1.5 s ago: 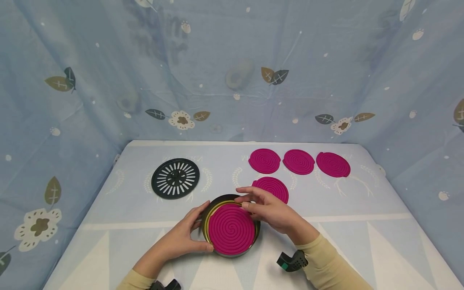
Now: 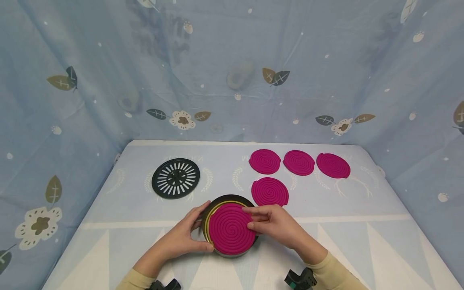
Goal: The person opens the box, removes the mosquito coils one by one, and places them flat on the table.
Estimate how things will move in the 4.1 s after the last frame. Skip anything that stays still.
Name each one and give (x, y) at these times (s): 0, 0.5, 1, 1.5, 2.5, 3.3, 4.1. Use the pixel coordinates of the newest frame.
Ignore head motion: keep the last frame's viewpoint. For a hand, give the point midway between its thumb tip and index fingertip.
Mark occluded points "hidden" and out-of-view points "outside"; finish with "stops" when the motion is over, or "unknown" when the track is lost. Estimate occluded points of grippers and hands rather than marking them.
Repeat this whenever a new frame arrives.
magenta spiral mosquito coil: (232, 229) (234, 228) (237, 224) (248, 216) (279, 199) (297, 194) (311, 191)
right hand: (243, 220) (248, 217) (252, 212) (263, 206) (295, 196) (314, 194) (327, 192)

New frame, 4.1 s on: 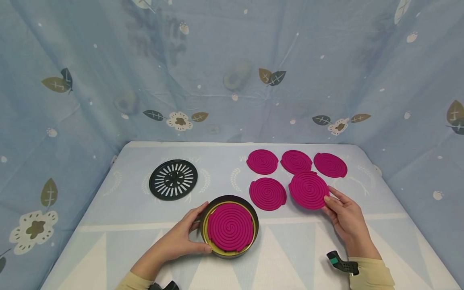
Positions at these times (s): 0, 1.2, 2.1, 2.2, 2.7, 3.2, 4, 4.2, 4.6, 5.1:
right hand: (324, 192) (326, 192) (333, 194) (334, 194) (334, 195) (332, 195) (329, 193) (324, 191) (303, 188) (273, 191)

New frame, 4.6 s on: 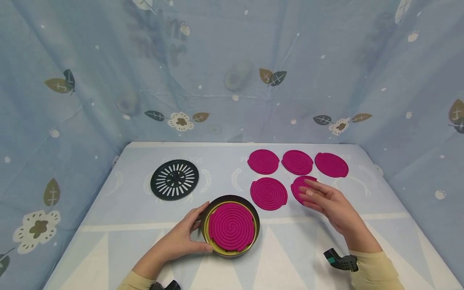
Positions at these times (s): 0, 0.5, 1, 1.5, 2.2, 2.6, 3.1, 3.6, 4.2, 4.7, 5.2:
right hand: (304, 188) (274, 191) (250, 196) (237, 203) (229, 207) (230, 203) (232, 199) (234, 195) (240, 204) (241, 215) (241, 218)

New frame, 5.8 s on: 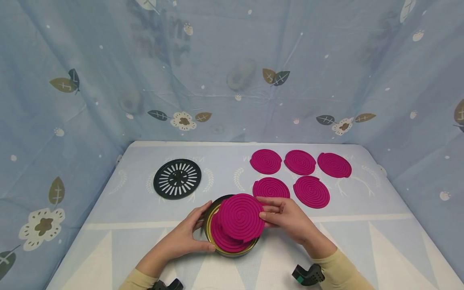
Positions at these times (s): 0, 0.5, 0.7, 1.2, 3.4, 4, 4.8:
magenta spiral mosquito coil: (241, 217) (259, 206) (264, 204) (280, 197) (352, 190) (356, 194) (354, 196)
right hand: (256, 208) (275, 199) (280, 198) (295, 193) (370, 194) (373, 198) (375, 197)

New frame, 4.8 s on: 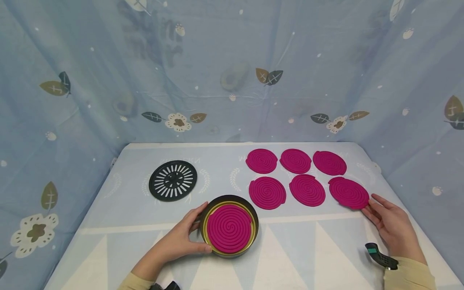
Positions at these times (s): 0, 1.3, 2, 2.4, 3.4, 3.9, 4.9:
right hand: (369, 194) (380, 197) (381, 194) (368, 184) (306, 176) (280, 182) (234, 203)

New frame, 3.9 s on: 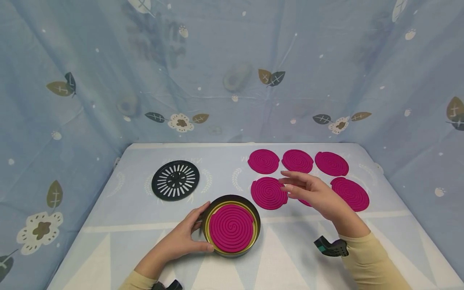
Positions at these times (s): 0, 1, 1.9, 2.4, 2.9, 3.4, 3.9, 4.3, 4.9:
right hand: (282, 182) (236, 203) (224, 208) (224, 201) (230, 201) (236, 201) (244, 204) (246, 214) (242, 218)

